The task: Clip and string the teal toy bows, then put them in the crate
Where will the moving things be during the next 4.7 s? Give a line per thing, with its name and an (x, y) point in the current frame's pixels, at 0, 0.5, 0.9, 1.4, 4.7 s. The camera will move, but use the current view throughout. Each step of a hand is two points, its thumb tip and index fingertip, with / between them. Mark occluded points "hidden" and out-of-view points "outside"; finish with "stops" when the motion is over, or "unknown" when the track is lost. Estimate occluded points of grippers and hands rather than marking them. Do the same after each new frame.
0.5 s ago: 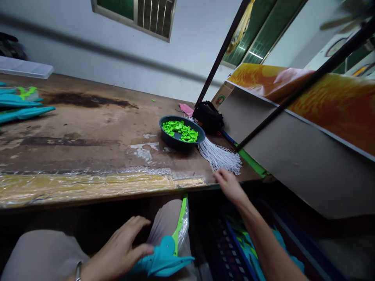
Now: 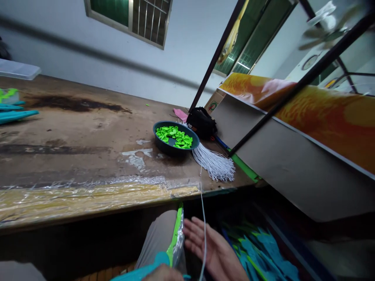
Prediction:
teal toy bow with green limbs: (161, 264) (179, 252) (182, 227) hidden outside
white bow string: (204, 226) (213, 247) (197, 232) (202, 252) outside
left hand: outside (180, 247)/(182, 243) (199, 240)/(194, 256) unknown
right hand: (204, 224)/(191, 219) (208, 203)/(205, 200) (199, 212)/(195, 200) (201, 222)/(195, 218) unknown

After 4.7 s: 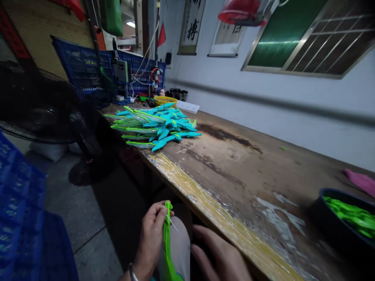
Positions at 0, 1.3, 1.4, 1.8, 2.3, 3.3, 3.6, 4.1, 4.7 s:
teal toy bow with green limbs: (168, 250) (144, 248) (144, 247) (156, 233) (168, 224) (175, 252) (175, 249) (176, 243) (176, 250)
white bow string: (174, 225) (156, 252) (156, 250) (153, 245) (169, 249) (196, 256) (192, 250) stops
left hand: (167, 206)/(168, 206) (140, 227)/(144, 240) (142, 226)/(145, 239) (155, 221)/(157, 230) (168, 216)/(170, 217) (185, 227)/(183, 229) (184, 222)/(182, 226) (187, 228)/(184, 231) (189, 226)/(185, 234)

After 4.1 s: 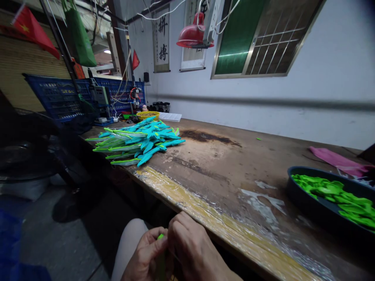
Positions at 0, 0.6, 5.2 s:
left hand: (169, 235)/(169, 239) (172, 233)/(172, 243) (206, 181)/(203, 168)
right hand: (173, 239)/(174, 251) (179, 234)/(173, 245) (320, 170)/(306, 181)

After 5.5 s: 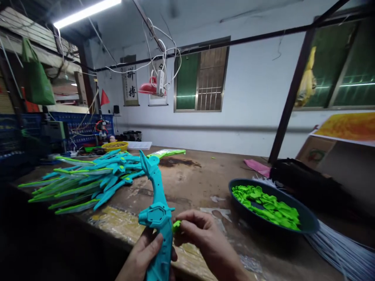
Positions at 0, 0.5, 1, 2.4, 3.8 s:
teal toy bow with green limbs: (157, 216) (150, 229) (147, 227) (130, 252) (135, 258)
green plastic clip: (177, 227) (159, 242) (165, 236) (136, 235) (139, 262)
left hand: (165, 231)/(171, 229) (144, 237)/(154, 230) (141, 238)/(152, 229) (125, 260)/(134, 244) (141, 269)/(146, 240)
right hand: (176, 222)/(174, 223) (160, 249)/(166, 251) (162, 244)/(169, 235) (135, 236)/(135, 236) (145, 258)/(141, 251)

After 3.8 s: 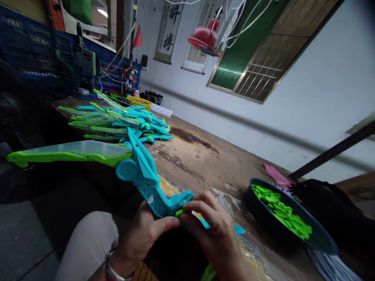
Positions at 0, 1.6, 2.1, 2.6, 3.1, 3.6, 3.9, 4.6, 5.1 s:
teal toy bow with green limbs: (175, 208) (208, 224) (198, 215) (152, 182) (168, 197) (177, 203) (180, 205) (182, 211) (184, 216)
green plastic clip: (180, 212) (207, 222) (198, 212) hidden hidden hidden hidden hidden hidden
green plastic clip: hidden hidden hidden hidden (213, 200) (193, 214) (191, 214) (191, 215) (194, 217)
left hand: (180, 218)/(185, 198) (207, 222)/(204, 212) (197, 210)/(195, 201) (158, 178)/(164, 167) (178, 190)/(185, 187) (185, 196)/(186, 204) (192, 200)/(191, 212) (195, 204)/(190, 217) (193, 208)/(191, 219)
right hand: (185, 212)/(184, 206) (259, 191)/(255, 187) (270, 213)/(274, 214) (286, 215)/(294, 219) (219, 193)/(210, 192) (191, 217)/(187, 211) (193, 209)/(186, 212) (195, 215)/(181, 200) (191, 224)/(192, 213)

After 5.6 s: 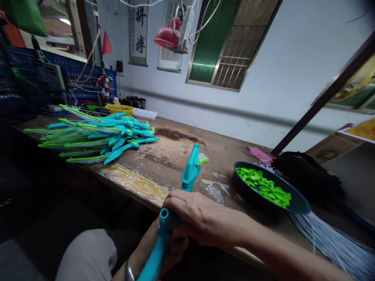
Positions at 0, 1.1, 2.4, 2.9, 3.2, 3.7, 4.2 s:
teal toy bow with green limbs: (168, 222) (184, 227) outside outside outside outside outside
white bow string: hidden hidden (242, 277) outside outside outside outside
left hand: (178, 212)/(174, 233) (187, 207)/(186, 227) outside unknown
right hand: (172, 233)/(170, 223) (248, 256)/(238, 245) outside outside outside outside outside

